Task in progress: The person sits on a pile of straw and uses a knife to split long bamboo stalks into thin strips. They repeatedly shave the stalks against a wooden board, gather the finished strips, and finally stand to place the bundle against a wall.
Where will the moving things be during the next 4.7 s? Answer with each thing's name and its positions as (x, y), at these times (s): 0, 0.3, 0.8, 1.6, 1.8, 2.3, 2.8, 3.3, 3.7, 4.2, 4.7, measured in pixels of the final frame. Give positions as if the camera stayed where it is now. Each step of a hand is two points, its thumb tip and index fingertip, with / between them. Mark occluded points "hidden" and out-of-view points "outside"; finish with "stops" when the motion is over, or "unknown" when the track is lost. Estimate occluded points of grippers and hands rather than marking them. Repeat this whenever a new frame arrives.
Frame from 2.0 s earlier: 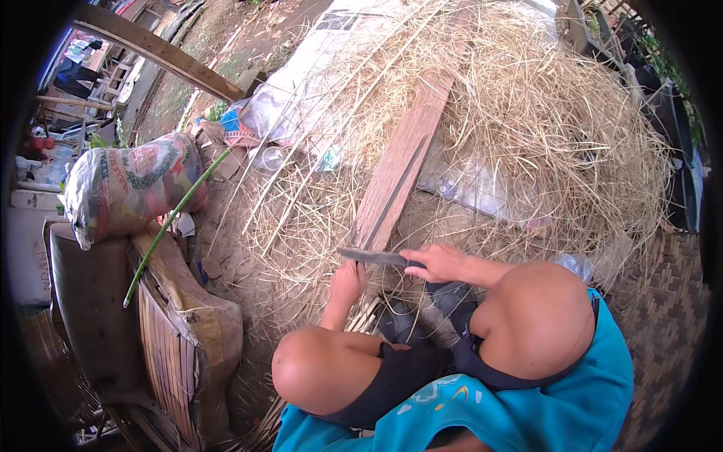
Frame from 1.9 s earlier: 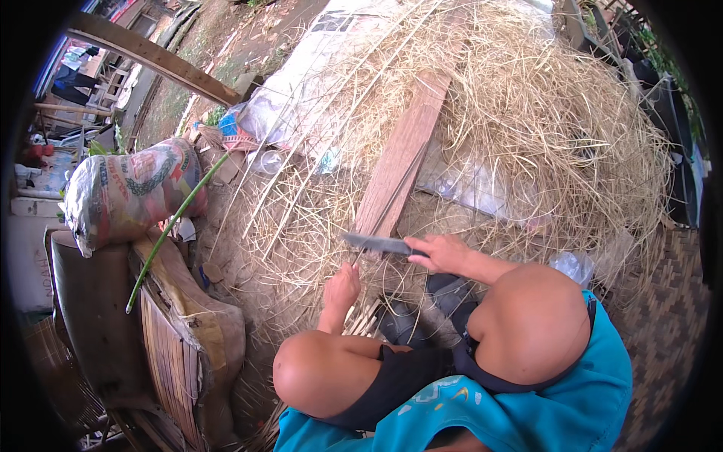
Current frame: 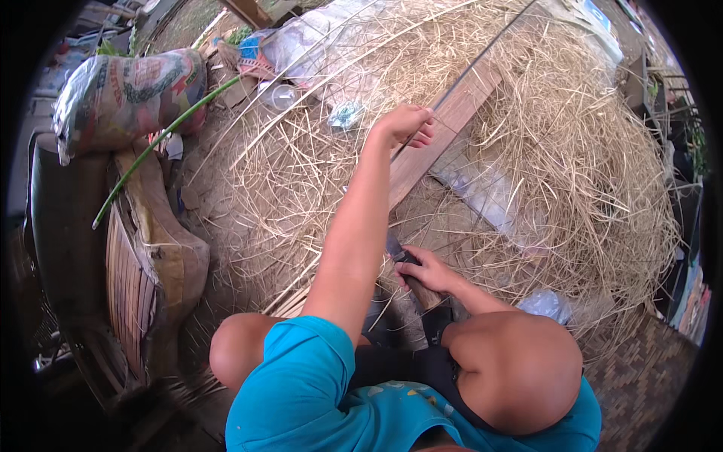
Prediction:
black-handled knife: (399, 252) (386, 196) (362, 230) (371, 209) (395, 173) (385, 188) (330, 294) (465, 152) (460, 136) (381, 220) (372, 224)
thin bamboo strip: (454, 86) (450, 115) (445, 118) (450, 114) (452, 118) (449, 114) (447, 119) (455, 123) (448, 123) (445, 128) (435, 136)
left hand: (408, 114)/(407, 127) (444, 120)/(441, 126) (448, 120)/(446, 124) (449, 116)/(446, 123) (451, 117)/(448, 126) (452, 118)/(447, 127) (446, 123)/(440, 130) (349, 231)/(350, 245) (341, 244)/(339, 255) (346, 246)/(338, 252) (334, 245)/(329, 260)
right hand: (396, 274)/(391, 266) (421, 237)/(416, 234) (399, 273)/(397, 275) (419, 221)/(414, 215) (402, 256)/(396, 247) (419, 230)/(418, 218) (388, 303)/(381, 291) (463, 196)/(472, 175) (459, 176)/(465, 166) (445, 198)/(449, 178) (455, 188)/(460, 172)

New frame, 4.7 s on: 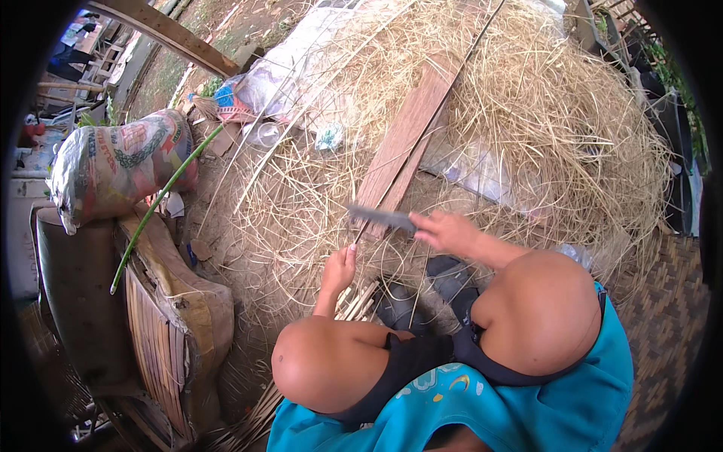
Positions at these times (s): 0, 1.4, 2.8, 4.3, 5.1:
black-handled knife: (385, 218) (401, 190) (539, 82) (397, 199) (430, 142)
thin bamboo strip: (429, 124) (423, 135) (400, 165) (426, 127) (430, 128)
left hand: (352, 245)/(349, 261) (330, 267)/(334, 287) (284, 331)/(285, 335) (350, 265)/(343, 272) (334, 270)/(336, 286)
right hand: (458, 168)/(460, 153) (443, 195)/(442, 177) (531, 106)/(535, 101) (438, 206)/(436, 188) (443, 176)/(444, 161)

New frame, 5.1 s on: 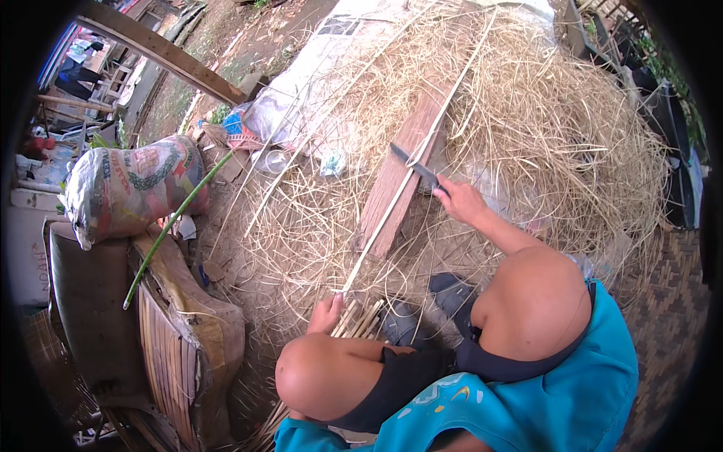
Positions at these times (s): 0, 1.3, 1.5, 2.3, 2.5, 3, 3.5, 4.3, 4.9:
black-handled knife: (419, 168) (381, 247) (490, 109) (419, 180) (399, 211) (382, 256) (378, 257) (411, 187) (452, 140)
thin bamboo strip: (419, 154) (408, 173) (401, 191) (417, 154) (412, 158) (417, 160) (410, 151) (413, 168) (420, 162)
left hand: (340, 295)/(343, 310) (338, 308)/(336, 313) (324, 327)/(323, 333) (353, 275)/(354, 288) (344, 295)/(344, 306) (357, 280)/(351, 288) (346, 286)/(353, 302) (343, 289)/(345, 305) (357, 280)/(352, 288)
right hand: (433, 199)/(434, 184) (428, 218)/(426, 201) (484, 136)/(488, 135) (437, 204)/(437, 186) (435, 208)/(432, 192) (423, 244)/(418, 226) (423, 230)/(419, 212) (452, 175)/(454, 164) (466, 166)/(469, 160)

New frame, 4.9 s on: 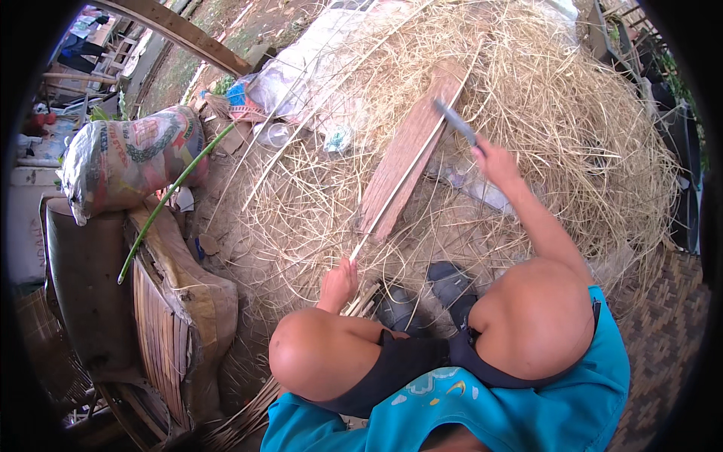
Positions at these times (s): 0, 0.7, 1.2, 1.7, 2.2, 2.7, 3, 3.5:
black-handled knife: (460, 125) (437, 133) (382, 238) (495, 106) (484, 103) (427, 162) (433, 148) (467, 118)
thin bamboo strip: (425, 146) (387, 197) (405, 157) (391, 189) (396, 191) (388, 194) (394, 184) (384, 203)
left hand: (353, 263)/(347, 271) (329, 298)/(325, 309) (362, 257)/(354, 264) (339, 284)/(334, 293) (337, 288)/(336, 304) (337, 279)/(341, 291) (352, 251)/(354, 261) (341, 272)/(342, 285)
right hand: (473, 154)/(476, 147) (463, 150)/(465, 141) (419, 246)/(413, 226) (491, 131)/(495, 123) (477, 132)/(480, 125) (447, 186)/(449, 169) (464, 165)/(465, 155) (473, 143)/(477, 134)

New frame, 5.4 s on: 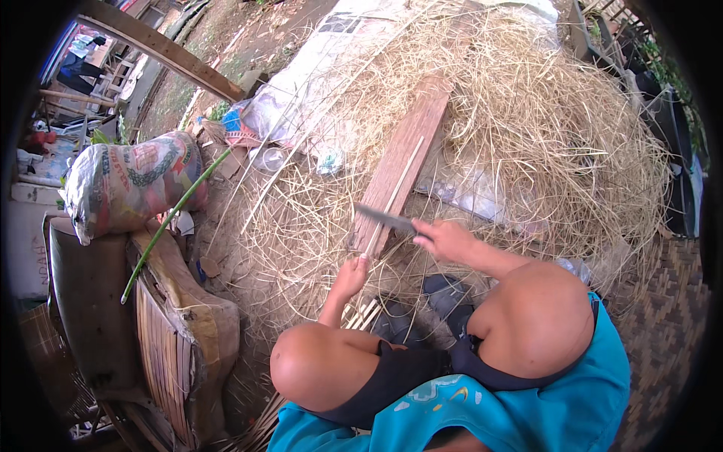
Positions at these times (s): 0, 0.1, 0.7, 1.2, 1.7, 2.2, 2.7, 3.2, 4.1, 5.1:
black-handled knife: (390, 220) (393, 217) (459, 138) (444, 166) (453, 173) (447, 178) (416, 198) (372, 234) (370, 264) (381, 236)
thin bamboo strip: (394, 197) (395, 200) (389, 206) (325, 295) stops
thin bamboo strip: (328, 108) (328, 108) (328, 108) (328, 108) (318, 91) (339, 64) (370, 44) (449, 123) (438, 123) (442, 118)
left hand: (363, 257)/(363, 271) (363, 259)/(363, 278) (353, 262)/(351, 280) (301, 289)/(295, 280) (286, 178)/(282, 181) (272, 199)/(268, 193) (306, 146)/(306, 153) (444, 134)/(439, 140) (440, 129)/(436, 129) (440, 125)/(436, 125)
right hand: (430, 213)/(429, 199) (432, 211)/(432, 196) (466, 165)/(470, 157) (460, 193)/(462, 176) (464, 201)/(469, 183) (461, 206)/(466, 189) (438, 231)/(440, 210) (417, 280)/(412, 280) (413, 283)/(408, 280) (427, 264)/(426, 265)

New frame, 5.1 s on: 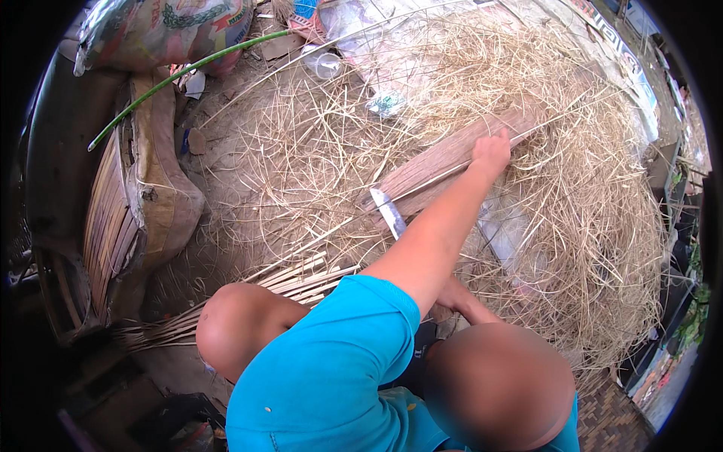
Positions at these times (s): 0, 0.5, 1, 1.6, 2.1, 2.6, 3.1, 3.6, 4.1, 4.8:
black-handled knife: (391, 215) (432, 172) (431, 175) (456, 161) (403, 196) (369, 226) (323, 280) (467, 199) (446, 186) (496, 173)
thin bamboo strip: (511, 139) (512, 147) (510, 143) (507, 142) (510, 143) (504, 144) (500, 141) (513, 145) (515, 148) (504, 153)
left hand: (506, 145)/(501, 142) (510, 150)/(504, 154) (512, 141)/(501, 148) (512, 143)/(500, 150) (512, 145)/(501, 149) (506, 146)/(494, 148) (503, 144)/(493, 148) (364, 216)/(346, 219) (356, 214)/(349, 231) (332, 226)/(326, 234)
right hand: (422, 269)/(419, 268) (438, 237)/(437, 226) (425, 255)/(420, 251) (439, 237)/(433, 231) (412, 271)/(415, 247) (402, 278)/(403, 254) (384, 310)/(381, 288) (483, 245)/(495, 219) (449, 221)/(459, 203) (494, 205)/(502, 195)

